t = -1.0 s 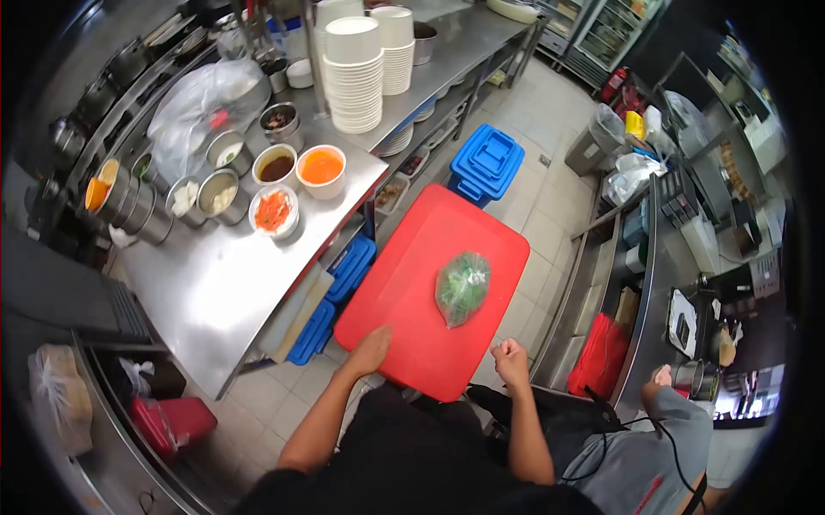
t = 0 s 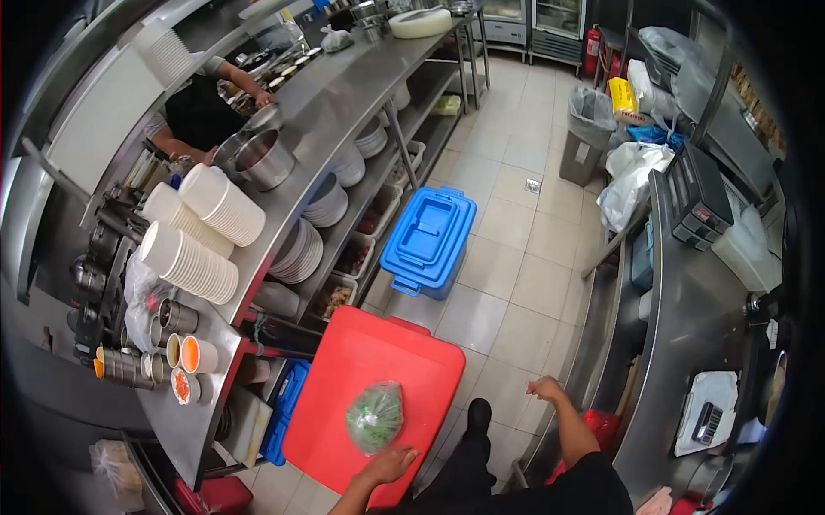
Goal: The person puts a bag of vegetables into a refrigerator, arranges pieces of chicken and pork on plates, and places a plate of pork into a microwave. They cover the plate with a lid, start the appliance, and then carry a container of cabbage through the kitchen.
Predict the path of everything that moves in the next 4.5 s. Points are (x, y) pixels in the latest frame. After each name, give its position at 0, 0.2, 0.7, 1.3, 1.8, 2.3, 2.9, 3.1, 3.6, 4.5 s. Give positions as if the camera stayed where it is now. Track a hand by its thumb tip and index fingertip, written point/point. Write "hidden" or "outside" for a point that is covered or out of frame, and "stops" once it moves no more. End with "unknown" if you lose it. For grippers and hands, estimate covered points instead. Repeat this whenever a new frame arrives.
left hand: (417, 458)/(413, 452) (444, 447)/(438, 438) (491, 375)/(490, 366) (513, 247)/(512, 268) (529, 142)/(525, 143) (519, 52)/(518, 53) (523, 14)/(521, 10) (520, 15)/(518, 15) outside/(487, 3) outside/(416, 3)
right hand: (526, 383)/(531, 396) (544, 417)/(552, 417) (560, 408)/(558, 411) (563, 261)/(572, 268) (562, 117)/(562, 118) (525, 22)/(525, 31) (557, 32)/(559, 34) (548, 24)/(551, 24) outside/(490, 1) outside

